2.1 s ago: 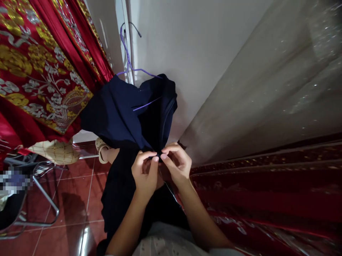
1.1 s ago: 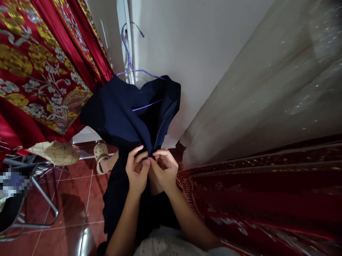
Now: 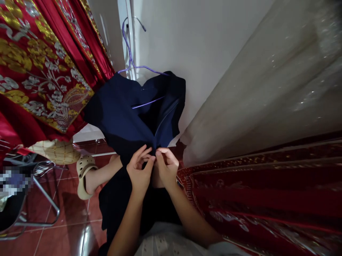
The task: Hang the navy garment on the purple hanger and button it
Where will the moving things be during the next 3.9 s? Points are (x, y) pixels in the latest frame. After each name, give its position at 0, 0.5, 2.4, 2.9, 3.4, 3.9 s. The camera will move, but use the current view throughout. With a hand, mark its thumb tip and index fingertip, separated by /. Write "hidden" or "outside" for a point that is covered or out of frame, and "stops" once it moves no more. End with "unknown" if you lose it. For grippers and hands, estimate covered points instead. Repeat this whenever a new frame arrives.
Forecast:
navy blue garment: (138, 135) (137, 133) (153, 136) (148, 150) (153, 165) (145, 152)
left hand: (154, 156)/(145, 145) (143, 152)/(139, 148) unknown
right hand: (157, 151)/(155, 152) (145, 149)/(145, 158) (152, 148)/(155, 154) (136, 151)/(136, 144) (145, 153)/(160, 152) (156, 116)/(139, 104)

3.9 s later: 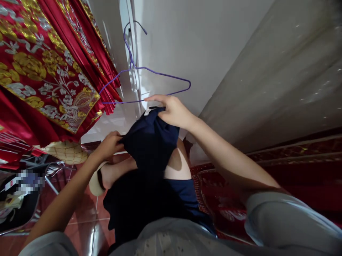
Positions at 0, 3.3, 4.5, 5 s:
navy blue garment: (151, 151) (136, 123) (137, 131) (139, 130)
purple wire hanger: (139, 85) (145, 72) (144, 86) (144, 86)
left hand: (122, 146)/(123, 146) (105, 131)/(114, 129) unknown
right hand: (161, 115)/(144, 104) (164, 100)/(177, 66) (144, 145)/(144, 146) (143, 151)/(142, 152)

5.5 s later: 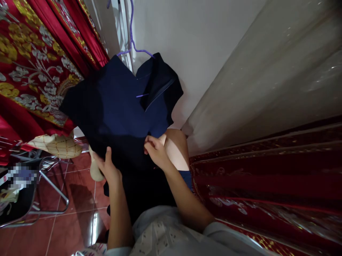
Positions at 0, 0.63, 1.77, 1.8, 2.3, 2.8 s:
navy blue garment: (128, 124) (135, 122) (137, 126) (137, 126) (146, 127) (144, 135)
left hand: (108, 147)/(94, 144) (145, 146)/(145, 147) unknown
right hand: (144, 145)/(143, 148) (140, 110)/(140, 115) (136, 131)/(139, 134) (136, 132)/(140, 134) (166, 130)/(172, 135) (146, 138)/(148, 139)

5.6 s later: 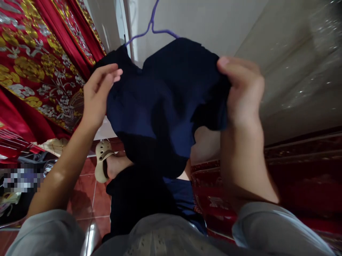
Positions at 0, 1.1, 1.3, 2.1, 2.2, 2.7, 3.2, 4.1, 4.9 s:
navy blue garment: (158, 121) (142, 130) (141, 131) (134, 134) (134, 133) (130, 128) (141, 132) (132, 133) (140, 136)
purple wire hanger: (154, 57) hidden hidden (127, 87) stops
left hand: (108, 70)/(119, 67) (125, 126)/(127, 112) (137, 137)/(134, 137) (140, 151)/(143, 150) (141, 152)/(143, 150) (145, 152)/(146, 154) (135, 93)/(136, 86) (112, 81)/(110, 86) (129, 121)/(131, 113)

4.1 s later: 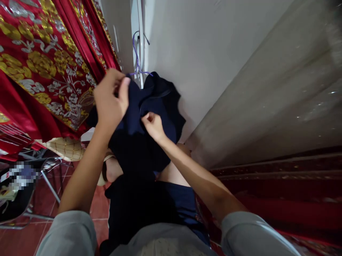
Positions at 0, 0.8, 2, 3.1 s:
navy blue garment: (140, 135) (149, 139) (136, 148) (143, 146)
purple wire hanger: (139, 89) (139, 89) (141, 95) (148, 89)
left hand: (125, 80)/(122, 86) (139, 123)/(141, 115) (101, 106)/(104, 113) unknown
right hand: (144, 117)/(146, 120) (131, 145)/(129, 131) (144, 111)/(158, 117) (161, 114)/(162, 114)

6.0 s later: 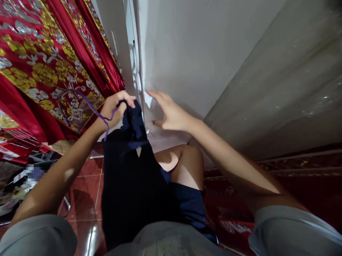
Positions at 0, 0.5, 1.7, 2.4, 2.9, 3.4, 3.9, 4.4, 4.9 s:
navy blue garment: (131, 167) (138, 133) (142, 130) (140, 129) (138, 135) (150, 134) (148, 138) (149, 130) (141, 129)
purple wire hanger: (126, 135) (149, 88) (141, 83) (146, 92) stops
left hand: (131, 102)/(131, 108) (112, 116)/(129, 116) (118, 143)/(115, 142) unknown
right hand: (146, 124)/(142, 95) (177, 106)/(181, 82) (185, 103)/(189, 76) (151, 144)/(152, 147) (164, 145)/(164, 153) (150, 156)/(153, 162) (150, 155)/(149, 156) (154, 126)/(153, 127) (152, 98)/(153, 103)

